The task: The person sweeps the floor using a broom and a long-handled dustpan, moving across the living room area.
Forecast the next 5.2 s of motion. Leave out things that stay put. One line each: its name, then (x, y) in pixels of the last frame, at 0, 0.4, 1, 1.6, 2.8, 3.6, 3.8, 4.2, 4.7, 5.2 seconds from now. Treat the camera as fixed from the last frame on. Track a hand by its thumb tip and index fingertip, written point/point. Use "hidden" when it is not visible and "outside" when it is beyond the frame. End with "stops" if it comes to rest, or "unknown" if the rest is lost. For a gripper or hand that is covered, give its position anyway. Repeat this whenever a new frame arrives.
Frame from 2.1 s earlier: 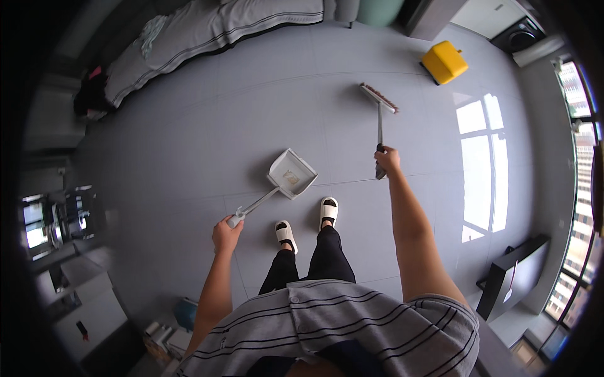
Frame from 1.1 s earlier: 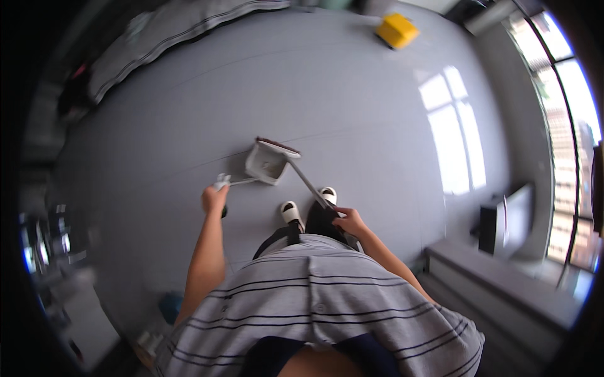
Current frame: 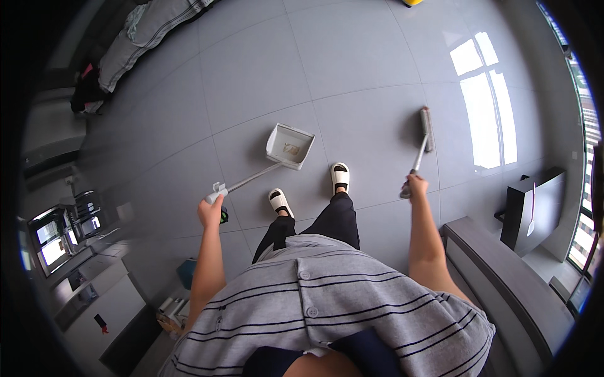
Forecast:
broom with grey handle: (423, 146) (348, 157) (312, 195) (393, 221) (311, 251) (274, 262) (238, 254) (215, 263) (282, 296) (229, 278)
long-handled grey dustpan: (288, 149) (268, 164) (263, 179) (267, 199) (228, 229) (201, 238) (197, 242) (194, 245) (198, 248) (172, 243)
left hand: (220, 196)/(215, 198) (220, 192)/(213, 187) (219, 190)/(213, 187) (209, 232)/(203, 228) (191, 247)/(186, 245) (174, 249)/(170, 244) (168, 243)/(164, 237) (168, 243)/(165, 238) (166, 250)/(161, 246) (145, 243)/(142, 238)
right hand: (407, 176)/(408, 176) (334, 198)/(336, 193) (326, 257)/(334, 243) (382, 236)/(383, 235) (308, 286)/(315, 278) (263, 275)/(264, 274) (234, 276)/(235, 274) (229, 298)/(235, 288) (276, 309)/(278, 309) (226, 293)/(227, 293)

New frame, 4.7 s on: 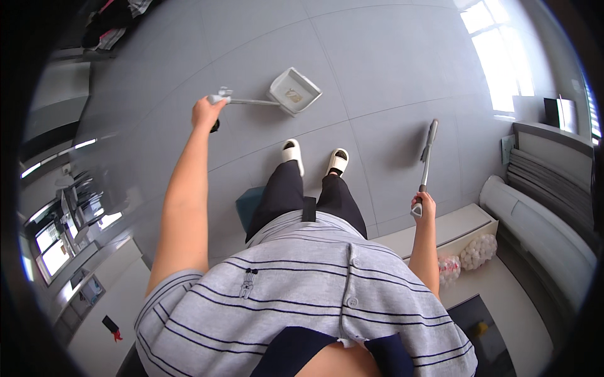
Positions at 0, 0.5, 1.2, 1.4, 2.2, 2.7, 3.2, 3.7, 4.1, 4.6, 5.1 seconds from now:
broom with grey handle: (428, 160) (342, 147) (263, 139) (315, 154) (268, 190) (194, 163) (208, 167) (312, 171) (279, 136) (208, 114) (328, 80)
long-handled grey dustpan: (293, 92) (233, 105) (208, 119) (206, 120) (188, 131) (186, 140) (193, 140) (194, 129) (197, 124) (188, 106) (198, 85)
left hand: (227, 101)/(216, 102) (178, 116)/(173, 112) (166, 132)/(163, 127) (161, 138)/(157, 134) (145, 138)/(144, 131) (144, 132)/(144, 125) (147, 138)/(146, 132) (146, 149)/(144, 143) (150, 140)/(147, 135) (150, 117)/(147, 113) (151, 108)/(149, 102)
right hand: (417, 192)/(418, 193) (331, 183)/(332, 184) (280, 205)/(289, 187) (313, 208)/(316, 203) (250, 213)/(251, 214) (192, 201)/(196, 198) (203, 219)/(210, 209) (297, 201)/(299, 200) (263, 172)/(266, 172) (226, 168)/(233, 156) (320, 114)/(321, 114)

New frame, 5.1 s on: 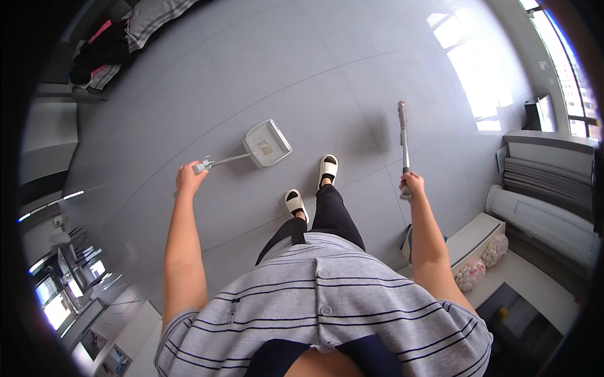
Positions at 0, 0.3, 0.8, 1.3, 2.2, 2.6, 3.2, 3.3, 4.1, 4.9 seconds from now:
broom with grey handle: (405, 146) (365, 140) (308, 141) (416, 101) (283, 104) (363, 56) (407, 41) (398, 40) (258, 65) outside
long-handled grey dustpan: (265, 145) (263, 140) (270, 141) (276, 119) (254, 101) (264, 75) (277, 68) (278, 69) (228, 71) (227, 51)
left hand: (205, 171)/(198, 163) (201, 171)/(194, 163) (203, 176)/(194, 170) (205, 163)/(195, 159) (195, 126)/(188, 121) (203, 110)/(196, 106) (203, 108)/(196, 105) (206, 108)/(199, 105) (176, 98)/(169, 99) (178, 92)/(171, 96)
right hand: (401, 177)/(401, 176) (365, 176)/(365, 176) (350, 184)/(344, 173) (414, 129)/(413, 128) (323, 142)/(320, 134) (378, 98)/(380, 92) (409, 58)/(409, 58) (403, 59)/(403, 60) (298, 88)/(295, 85) (358, 9)/(358, 9)

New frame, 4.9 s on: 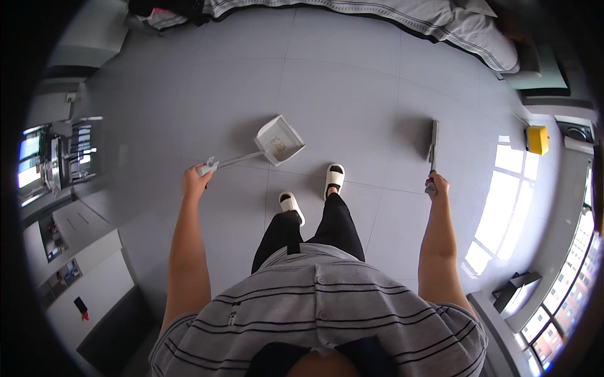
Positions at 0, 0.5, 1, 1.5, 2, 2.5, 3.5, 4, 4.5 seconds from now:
broom with grey handle: (434, 154) (355, 122) (278, 149) (335, 161) (252, 153) (303, 146) (350, 72) (400, 43) (271, 63)
long-handled grey dustpan: (277, 142) (260, 142) (239, 143) (229, 148) (225, 150) (213, 149) (249, 88) (260, 57) (244, 58)
left hand: (209, 172)/(202, 167) (200, 164)/(195, 160) (193, 154)/(187, 148) (183, 157)/(181, 149) (181, 158)/(179, 149) (172, 168)/(168, 163) (189, 114)/(184, 113) (194, 87)/(191, 86) (192, 77)/(187, 77)
right hand: (428, 174)/(428, 175) (356, 163)/(360, 152) (316, 220)/(318, 200) (337, 200)/(337, 200) (294, 206)/(293, 195) (310, 181)/(309, 178) (359, 121)/(364, 113) (401, 66)/(401, 66) (298, 98)/(302, 91)

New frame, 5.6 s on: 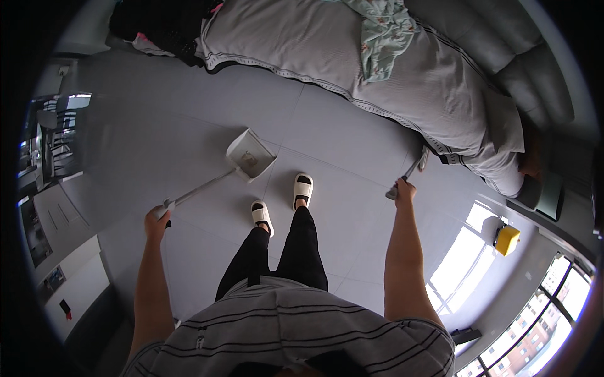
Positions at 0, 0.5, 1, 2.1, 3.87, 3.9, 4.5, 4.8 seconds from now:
broom with grey handle: (413, 167) (346, 137) (356, 139) (301, 171) (203, 101) (197, 100) (139, 108) (134, 114)
long-handled grey dustpan: (249, 156) (235, 162) (218, 171) (210, 178) (128, 152) (127, 149) (111, 149) (98, 158)
left hand: (168, 212)/(164, 208) (171, 212)/(167, 207) (172, 213)/(167, 209) (167, 215)/(163, 212) (112, 187)/(111, 189) (111, 185)/(111, 187) (97, 180)/(97, 182) (88, 180)/(89, 182)
right hand: (397, 180)/(396, 183) (332, 165)/(332, 168) (357, 156)/(358, 161) (321, 236)/(324, 218) (203, 120)/(204, 120) (197, 119)/(198, 120) (149, 131)/(151, 128) (142, 140)/(146, 134)

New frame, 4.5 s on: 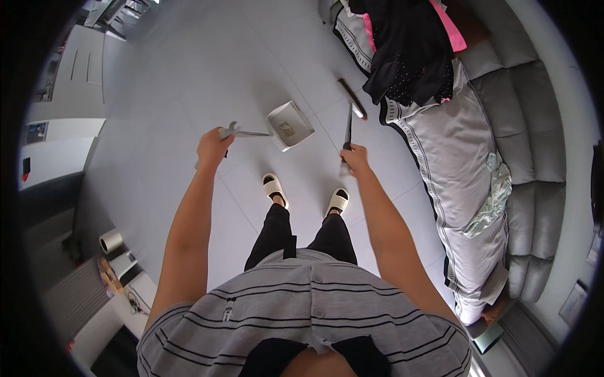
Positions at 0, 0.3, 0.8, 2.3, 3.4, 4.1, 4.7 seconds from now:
broom with grey handle: (349, 123) (339, 120) (322, 67) (317, 173) (285, 142) (339, 233) (252, 164)
long-handled grey dustpan: (288, 126) (252, 111) (243, 73) (248, 93) (271, 106) (265, 122) (212, 111)
left hand: (231, 137)/(224, 136) (206, 117)/(200, 116) (193, 93)/(189, 93) (202, 72)/(202, 67) (210, 76)/(210, 69) (198, 77)/(199, 70) (172, 75)/(175, 68)
right hand: (345, 157)/(346, 155) (336, 161)/(338, 156) (300, 84)/(301, 85) (266, 215)/(282, 212) (246, 189)/(258, 181) (300, 232)/(308, 231) (206, 179)/(218, 180)

